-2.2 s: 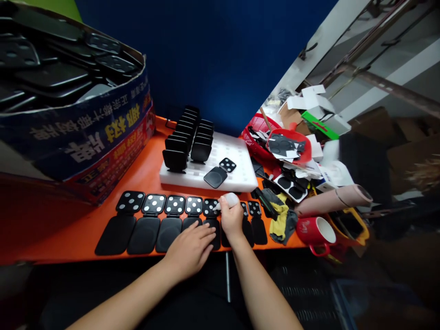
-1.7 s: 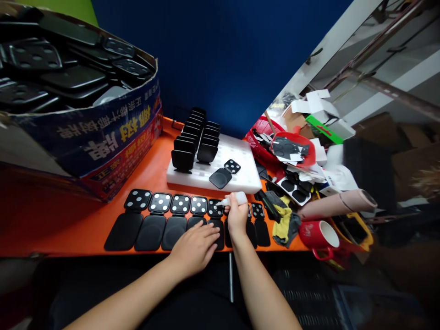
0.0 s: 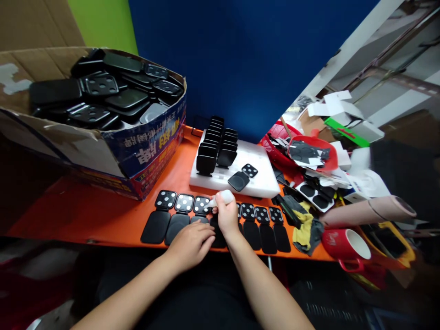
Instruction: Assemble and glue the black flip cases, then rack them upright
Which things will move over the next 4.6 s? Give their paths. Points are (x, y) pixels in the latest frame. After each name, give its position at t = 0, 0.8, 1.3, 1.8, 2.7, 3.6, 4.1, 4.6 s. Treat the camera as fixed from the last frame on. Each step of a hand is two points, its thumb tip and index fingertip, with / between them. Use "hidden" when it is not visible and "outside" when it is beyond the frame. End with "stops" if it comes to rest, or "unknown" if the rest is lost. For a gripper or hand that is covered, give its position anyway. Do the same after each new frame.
small white glue bottle: (225, 196) (220, 190) (202, 190) hidden hidden (284, 189) (285, 191) (279, 193)
left hand: (214, 238)/(220, 237) (207, 234)/(213, 235) (192, 229)/(197, 230) (191, 228)/(195, 229) (181, 227)/(183, 234) (188, 229)/(186, 226) stops
right hand: (219, 193)/(217, 196) (211, 187)/(212, 190) (192, 190)/(195, 192) unknown

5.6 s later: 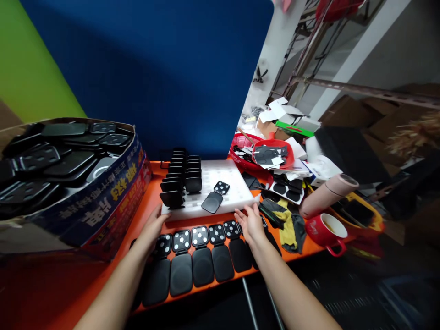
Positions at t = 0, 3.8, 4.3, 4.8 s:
small white glue bottle: (257, 198) (257, 198) (255, 200) (214, 175)
white foam rack tray: (206, 188) (186, 189) stops
right hand: (245, 205)/(254, 201) (238, 257)/(237, 261) (260, 199)/(255, 199) (209, 172)/(211, 176)

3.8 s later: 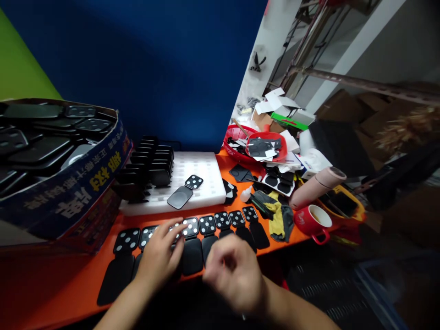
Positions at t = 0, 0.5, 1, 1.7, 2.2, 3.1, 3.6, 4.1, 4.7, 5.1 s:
small white glue bottle: (246, 193) (245, 192) (203, 165) (200, 168) (199, 169) (211, 164) (247, 178) stops
left hand: (182, 235)/(186, 223) (188, 200)/(189, 188) (185, 201)/(188, 190) stops
right hand: (222, 247)/(222, 251) (250, 191)/(246, 191) (199, 163)/(201, 167) (196, 166)/(197, 171) (195, 167)/(197, 169) (207, 162)/(207, 166) (249, 173)/(244, 174) unknown

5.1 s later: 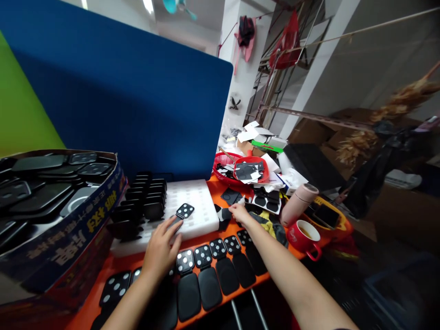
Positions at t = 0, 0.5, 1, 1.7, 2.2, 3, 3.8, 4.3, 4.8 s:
black square pad: (225, 214) (221, 266) (254, 229) (254, 235) (246, 242) (246, 242) (245, 242) (244, 243) (243, 239)
left hand: (181, 234)/(182, 223) (219, 270)/(216, 280) (254, 294)/(255, 276) (269, 313)/(262, 271) (269, 311)/(261, 270) unknown
right hand: (226, 207)/(227, 206) (225, 270)/(231, 273) (256, 231)/(260, 236) (255, 238)/(260, 243) (250, 239)/(256, 244) (251, 238)/(254, 246) (249, 238)/(252, 246) (245, 238)/(250, 242) (246, 257)/(241, 246)

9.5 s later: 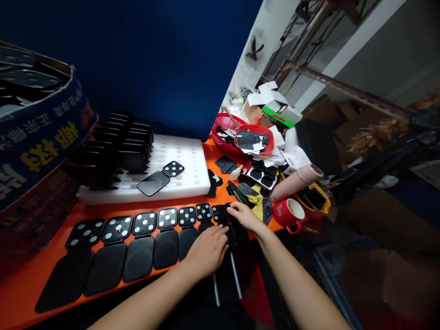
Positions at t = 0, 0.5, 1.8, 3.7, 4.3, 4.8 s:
black square pad: hidden hidden hidden (203, 225) (204, 211) (203, 212)
right hand: (228, 209)/(233, 213) (224, 210)/(228, 215) (217, 210)/(225, 211) (207, 231)/(213, 235) (208, 211)/(213, 216) (206, 210)/(215, 215)

